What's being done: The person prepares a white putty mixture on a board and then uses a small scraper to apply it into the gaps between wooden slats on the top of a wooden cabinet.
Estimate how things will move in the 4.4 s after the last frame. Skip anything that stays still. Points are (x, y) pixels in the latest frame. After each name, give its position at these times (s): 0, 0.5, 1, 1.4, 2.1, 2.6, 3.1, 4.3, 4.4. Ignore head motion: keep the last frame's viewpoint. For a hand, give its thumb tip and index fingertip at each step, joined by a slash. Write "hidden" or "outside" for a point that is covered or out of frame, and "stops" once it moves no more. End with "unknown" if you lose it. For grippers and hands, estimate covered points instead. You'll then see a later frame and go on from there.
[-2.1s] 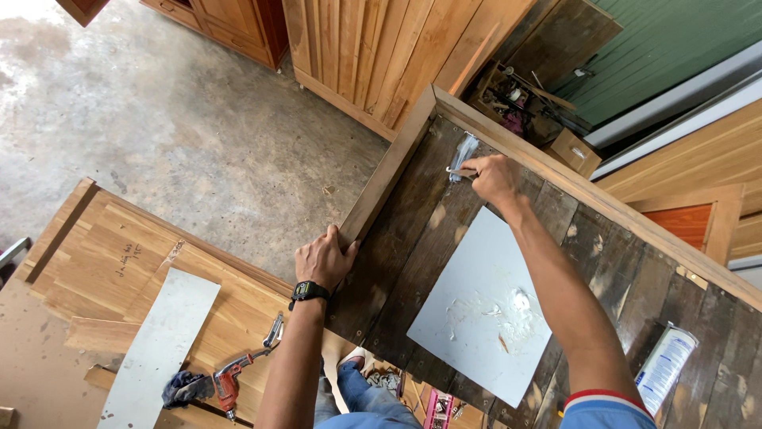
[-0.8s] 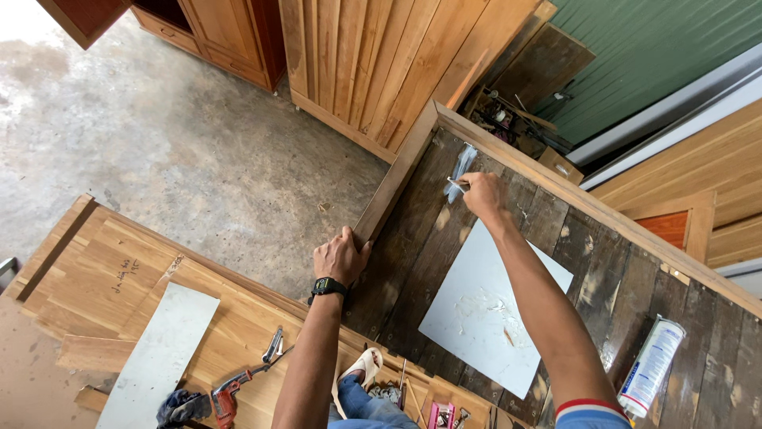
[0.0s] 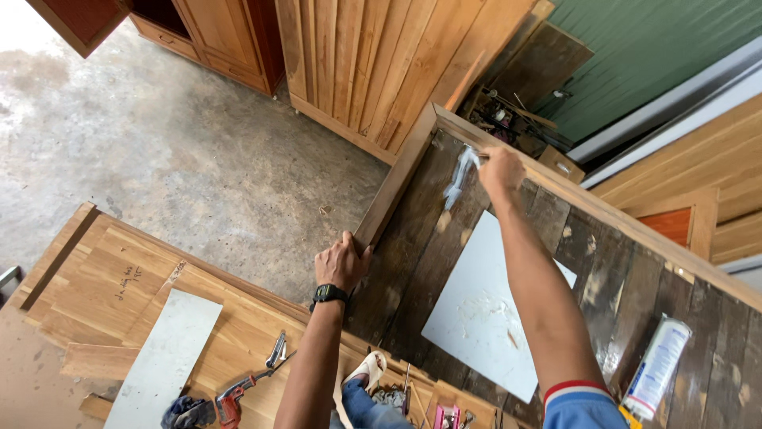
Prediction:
small metal scraper: (479, 156) (474, 148) (462, 179) (452, 197) (441, 219) (444, 216) (454, 194) (428, 243) (434, 273)
right hand: (488, 167)/(473, 159) (487, 157)/(471, 151) (482, 186)/(460, 179) (476, 208)/(454, 200) (459, 232)/(442, 229) (461, 233)/(440, 226) (469, 206)/(450, 197) (453, 256)/(430, 249) (463, 274)/(437, 266)

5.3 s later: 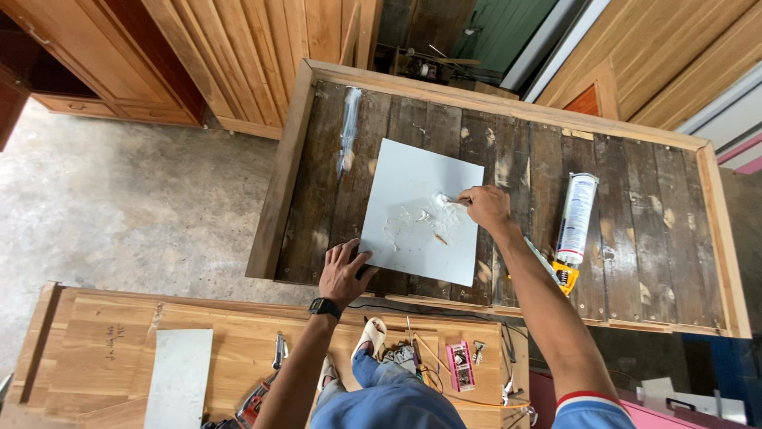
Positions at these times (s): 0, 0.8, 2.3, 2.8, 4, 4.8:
small metal scraper: (457, 200) (375, 191) (344, 173) (341, 196) (338, 179) (337, 211)
left hand: (379, 270)/(371, 256) (257, 233)/(247, 238) (255, 235)/(261, 256) stops
right hand: (470, 205)/(458, 204) (383, 191)/(378, 182) (356, 174)/(339, 172) (355, 198)/(337, 197) (351, 188)/(337, 182) (355, 218)/(334, 217)

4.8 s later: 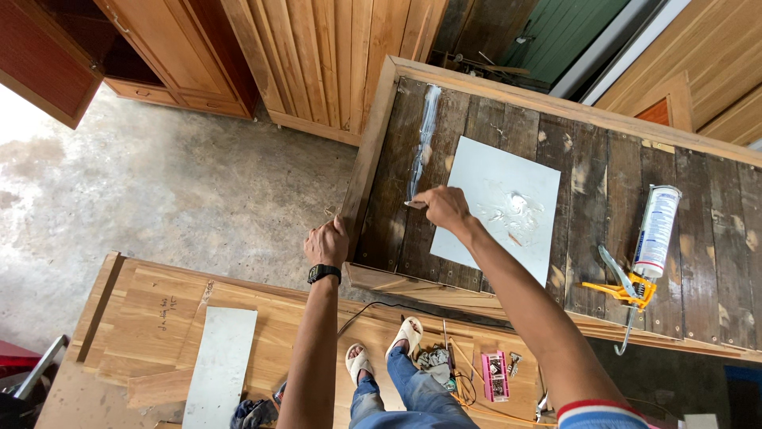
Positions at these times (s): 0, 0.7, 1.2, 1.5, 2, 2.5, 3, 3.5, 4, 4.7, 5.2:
small metal scraper: (416, 204) (433, 159) (422, 160) (419, 177) (415, 203) (416, 215) (403, 245) (535, 210) (526, 200) (476, 231) (417, 227)
left hand: (338, 221)/(341, 238) (337, 220)/(340, 239) (336, 219)/(341, 235) (336, 220)/(339, 236) (336, 221)/(340, 238) (336, 220)/(339, 236) (337, 224)/(340, 240) (382, 238)/(391, 224) (460, 265)/(452, 262) (393, 255)/(383, 244) (349, 236)/(344, 242)
right hand: (432, 212)/(411, 209) (441, 168)/(427, 158) (433, 163)/(419, 161) (430, 182)/(414, 181) (431, 208)/(414, 206) (424, 218)/(414, 212) (414, 249)/(406, 243) (548, 218)/(531, 214) (535, 205)/(526, 210) (477, 237)/(475, 227) (428, 229)/(417, 232)

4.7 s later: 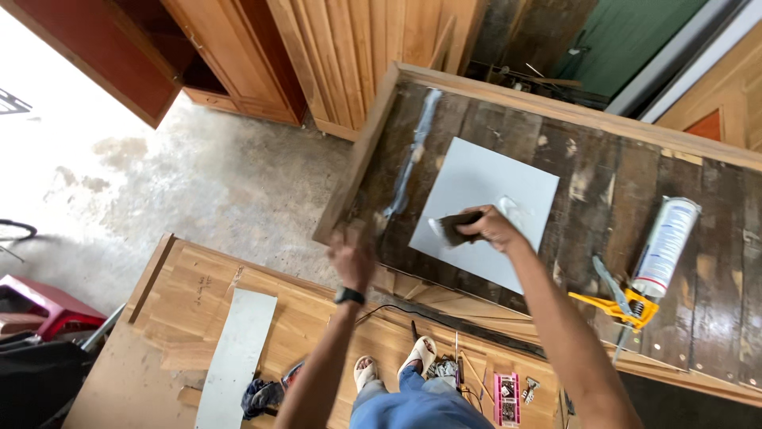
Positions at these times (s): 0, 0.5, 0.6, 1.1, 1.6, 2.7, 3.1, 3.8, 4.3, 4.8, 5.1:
small metal scraper: (455, 228) (398, 220) (396, 221) (391, 236) (391, 215) (384, 255) (387, 239) (397, 207) (387, 223) (382, 248) (385, 267)
left hand: (370, 243)/(361, 231) (334, 223)/(332, 229) stops
right hand: (453, 233)/(455, 224) (408, 222)/(398, 225) (405, 224)/(397, 226) (406, 243)/(394, 241) (402, 222)/(393, 217) (396, 262)/(383, 256) (397, 246)/(388, 239) (407, 208)/(394, 205) (403, 228)/(390, 223) (398, 257)/(382, 251) (394, 270)/(378, 262)

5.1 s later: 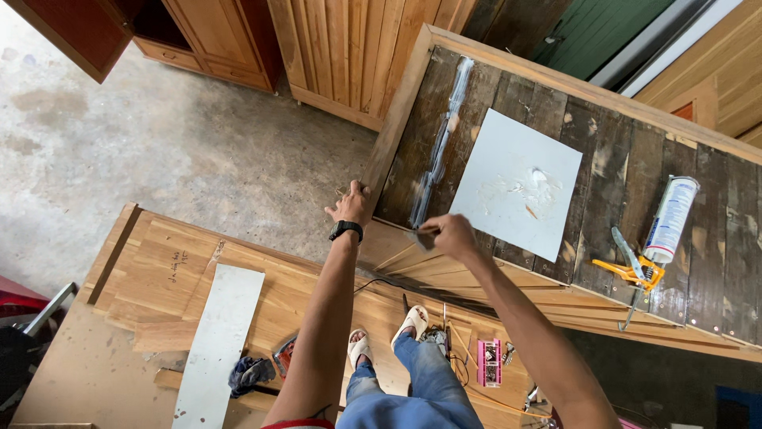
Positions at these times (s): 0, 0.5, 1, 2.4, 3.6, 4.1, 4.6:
small metal scraper: (426, 237) (481, 165) (521, 102) (466, 56) (470, 54) (458, 73) (437, 138)
left hand: (371, 191)/(365, 197) (367, 180)/(367, 184) (372, 162)/(371, 173) stops
right hand: (437, 240)/(419, 232) (477, 169)/(486, 165) (524, 102)/(535, 103) (480, 56)/(468, 59) (483, 60)/(469, 59) (472, 74)/(460, 77) (450, 147)/(439, 151)

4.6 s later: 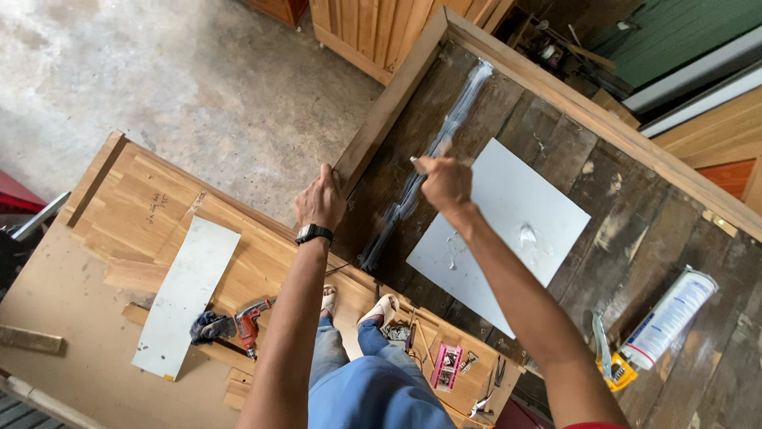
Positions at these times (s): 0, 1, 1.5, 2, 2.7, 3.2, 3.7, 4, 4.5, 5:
small metal scraper: (420, 164) (515, 335) (499, 323) (454, 315) (457, 184) (429, 152) (434, 155) (452, 166) (543, 118) (532, 99)
white square putty mixing board: (499, 237) (499, 237) (502, 234) (385, 162) (388, 158) (395, 147) stops
left hand: (334, 181)/(333, 186) (423, 263)/(419, 246) (417, 238)/(420, 232) (298, 173)/(304, 163) (335, 202)/(294, 193) (348, 230)/(288, 179) (349, 222)/(293, 174) (360, 210)/(305, 167) (363, 198)/(309, 155) (360, 196)/(309, 156)
right hand: (432, 178)/(419, 179) (511, 334)/(524, 340) (500, 326)/(507, 326) (452, 321)/(460, 317) (458, 194)/(451, 188) (441, 153)/(430, 159) (446, 160)/(431, 167) (451, 179)/(449, 161) (547, 121)/(547, 106) (548, 100)/(530, 98)

